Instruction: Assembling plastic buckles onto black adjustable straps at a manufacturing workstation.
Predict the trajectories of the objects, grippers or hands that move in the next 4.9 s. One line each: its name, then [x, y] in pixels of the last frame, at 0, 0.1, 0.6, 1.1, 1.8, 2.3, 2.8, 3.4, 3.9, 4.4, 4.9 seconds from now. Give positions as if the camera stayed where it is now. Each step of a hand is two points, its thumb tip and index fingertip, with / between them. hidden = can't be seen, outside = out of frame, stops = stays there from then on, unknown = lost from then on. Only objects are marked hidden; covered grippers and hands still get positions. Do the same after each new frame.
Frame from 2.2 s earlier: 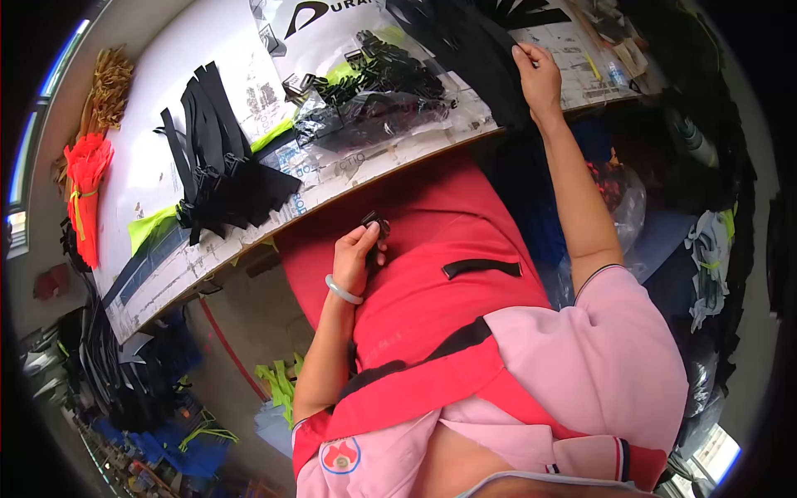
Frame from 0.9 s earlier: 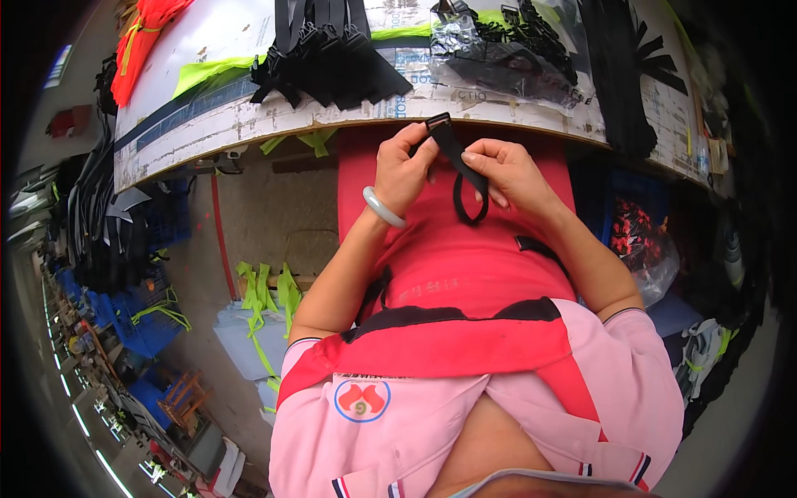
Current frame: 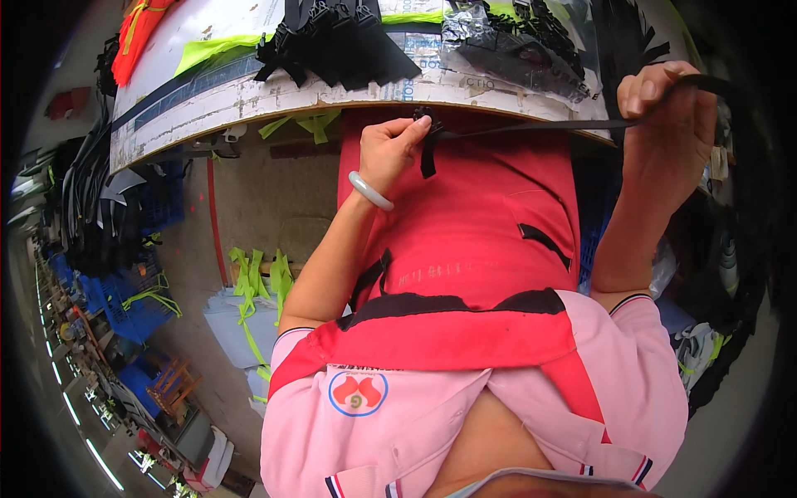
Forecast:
black webbing strap: [573, 124] [546, 188] [485, 203] [408, 101] hidden hidden hidden hidden hidden hidden hidden
black plastic buckle: [425, 118] [425, 119] [435, 113] [390, 177] hidden hidden hidden hidden hidden hidden hidden
black webbing strap: hidden hidden hidden hidden hidden hidden hidden [574, 97] [551, 145] [503, 191] [483, 170]
black plastic buckle: hidden hidden hidden hidden hidden [432, 116] [437, 122] [505, 133] [415, 133] [447, 104] [454, 113]
left hand: [427, 121]/[429, 134] [427, 121]/[430, 132] [434, 124]/[433, 119] [378, 185]/[388, 180] [366, 93]/[365, 69] [437, 129]/[440, 102] [437, 124]/[448, 128] [502, 145]/[506, 145] [417, 143]/[413, 135] [446, 127]/[453, 118] [455, 117]/[460, 133]
right hand: [681, 92]/[662, 66] [564, 68]/[549, 53] [455, 133]/[456, 148] outside [397, 103]/[387, 105] [446, 114]/[436, 133] [618, 134]/[624, 122] [512, 156]/[503, 157] [623, 83]/[607, 80] [475, 134]/[465, 138] [481, 132]/[480, 123]

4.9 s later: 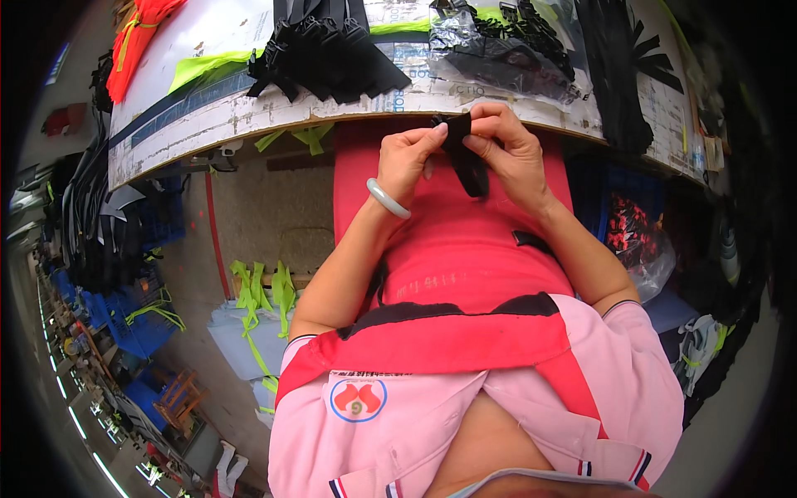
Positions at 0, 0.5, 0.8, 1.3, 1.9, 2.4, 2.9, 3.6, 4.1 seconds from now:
black webbing strap: [473, 178] [484, 210] [479, 210] [448, 223] [459, 231] [373, 76] hidden hidden hidden
black plastic buckle: [442, 122] [425, 122] [434, 131] [412, 122] [425, 132] [296, 183] hidden hidden hidden
black plastic buckle: hidden hidden hidden hidden hidden hidden hidden [440, 152] [480, 150]
left hand: [443, 126]/[449, 142] [425, 125]/[426, 127] [431, 134]/[433, 130] [412, 131]/[422, 130] [422, 142]/[426, 135] [288, 188]/[304, 182] [281, 62]/[275, 51] [435, 146]/[451, 152] [473, 152]/[481, 134]
right hand: [469, 141]/[467, 131] [463, 150]/[466, 160] [450, 145]/[452, 155] [442, 157]/[442, 164] [447, 138]/[445, 145] outside [396, 48]/[386, 45] [516, 130]/[513, 118] [622, 123]/[624, 115]

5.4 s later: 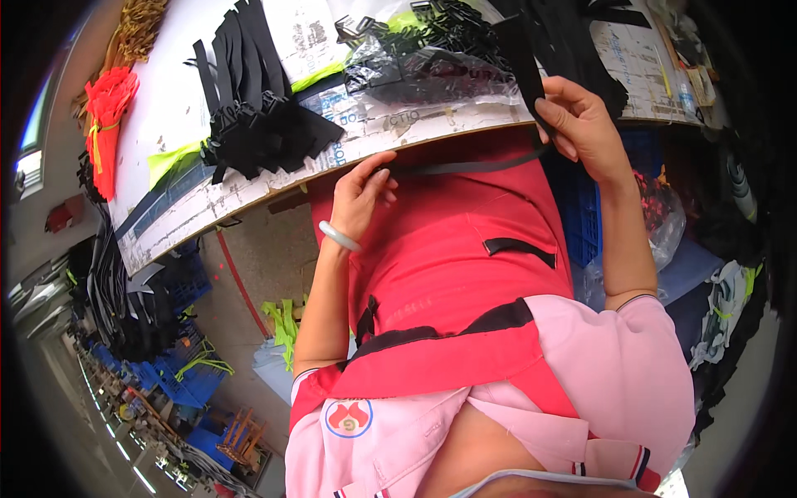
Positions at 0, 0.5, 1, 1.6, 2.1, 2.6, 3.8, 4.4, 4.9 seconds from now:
black webbing strap: [523, 157] [446, 218] [438, 219] [424, 221] [462, 208] [452, 216] hidden hidden hidden
black plastic buckle: [387, 173] [370, 173] [396, 178] [387, 171] [370, 166] [372, 168] hidden hidden hidden
clear Duraflex bag of buckles: [430, 50] [430, 50] [430, 50] [430, 50] [430, 50] [430, 50] hidden [405, 21] [442, 11]
left hand: [386, 174]/[392, 159] [358, 175]/[375, 168] [375, 181]/[396, 165] [376, 173]/[389, 166] [372, 174]/[382, 171] [374, 177]/[372, 170] [209, 149]/[198, 143] [482, 29]/outside [478, 35]/[467, 4]
right hand: [542, 104]/[528, 91] [433, 171]/[429, 172] [420, 179]/[413, 180] [406, 180]/[397, 177] [413, 170]/[420, 179] [413, 178]/[422, 189] [371, 155]/[368, 161] [419, 180]/[417, 182] [431, 168]/[427, 168]

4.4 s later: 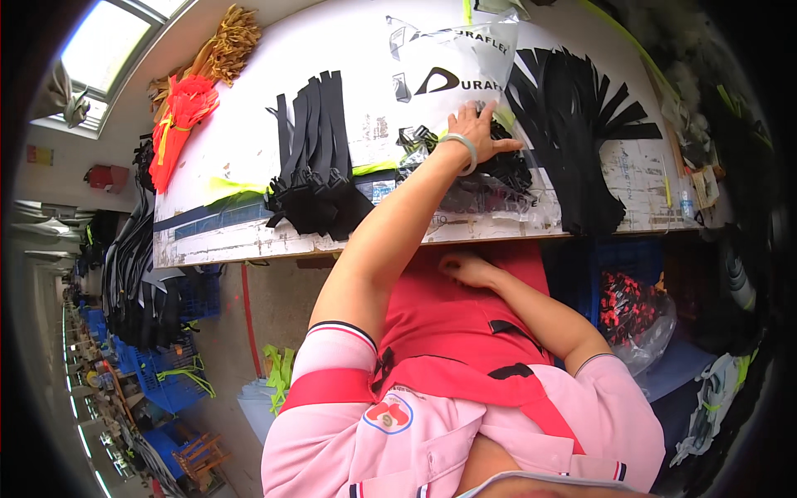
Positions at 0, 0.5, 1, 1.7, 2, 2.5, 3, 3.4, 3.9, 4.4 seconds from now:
black webbing strap: hidden hidden hidden hidden hidden hidden hidden hidden [574, 191] [526, 221]
black plastic buckle: hidden hidden hidden hidden hidden [443, 251] [435, 257] [437, 259] [476, 258] [449, 297]
handful of black plastic buckles: hidden hidden [469, 113] [446, 245] [437, 251] [420, 278] [416, 280] [422, 279] [453, 278] [431, 298]
clear Duraflex bag of buckles: [463, 131] [495, 126] [483, 125] [473, 153] stops
left hand: [522, 150]/[495, 100] [519, 153]/[516, 122] [492, 120]/[485, 108] [461, 256]/[463, 239] [451, 264]/[458, 241] [427, 251]/[430, 255] [438, 270]/[440, 242] [440, 266]/[442, 266] [479, 266]/[484, 264] [447, 302]/[446, 296]
right hand: [444, 270]/[442, 271] [456, 262]/[453, 261] [458, 258]/[455, 258] [471, 234]/[469, 238] [463, 243]/[466, 244] [455, 242]/[454, 245] [452, 261]/[446, 268] [553, 238]/[554, 234] [565, 253]/[559, 254] [507, 237]/[496, 242]

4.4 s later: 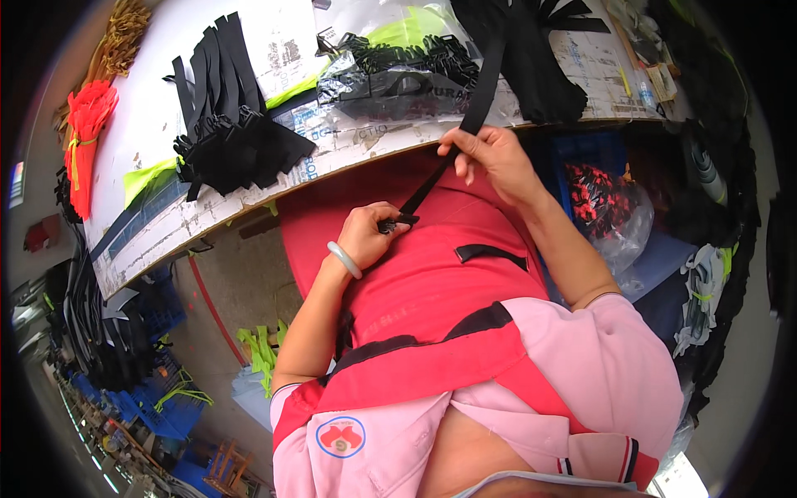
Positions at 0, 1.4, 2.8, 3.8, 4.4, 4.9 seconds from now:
black webbing strap: [474, 115] [402, 216] [421, 238] [352, 295] hidden hidden
black plastic buckle: [405, 220] [371, 171] [350, 179] [348, 210] hidden hidden
handful of black plastic buckles: [385, 228] [362, 213] [344, 212] [329, 245] [180, 199] [227, 203]
left hand: [403, 227]/[400, 220] [368, 177]/[380, 184] [349, 187]/[353, 183] [340, 222]/[348, 220] [176, 169]/[183, 173] [336, 222]/[322, 181]
right hand: [458, 134]/[445, 143] [389, 195]/[383, 183] [367, 180]/[371, 190] [347, 197]/[354, 205] [235, 117]/[238, 116] [303, 219]/[291, 210]

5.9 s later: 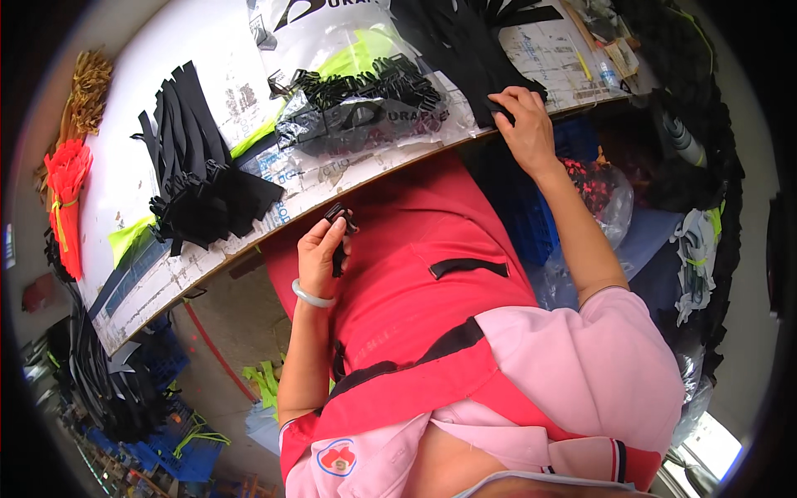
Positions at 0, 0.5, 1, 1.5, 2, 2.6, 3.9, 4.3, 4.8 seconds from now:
black webbing strap: hidden [421, 110] [426, 139] [389, 261] [356, 240] [425, 265] [361, 301] [168, 254] hidden
black plastic buckle: [337, 217] [382, 185] [338, 241] [321, 202] [334, 218] [312, 215] [321, 231] [169, 329] hidden
handful of black plastic buckles: [339, 253] [370, 231] [355, 241] [341, 251] [329, 260] hidden [320, 279] [184, 363] [175, 266]
left hand: [340, 219]/[350, 221] [385, 191]/[393, 201] [343, 252]/[338, 247] [324, 216]/[327, 203] [317, 220]/[332, 214] [310, 222]/[318, 221] [314, 240]/[325, 235] [164, 339]/[174, 329] [151, 233]/[156, 226]
right hand: [502, 110]/[497, 98] [429, 193]/[424, 184] [473, 63]/[454, 65] [363, 221]/[361, 225] [348, 215]/[340, 208] [346, 210]/[352, 217] [326, 231]/[335, 238] outside/[183, 6] [243, 187]/[252, 190]

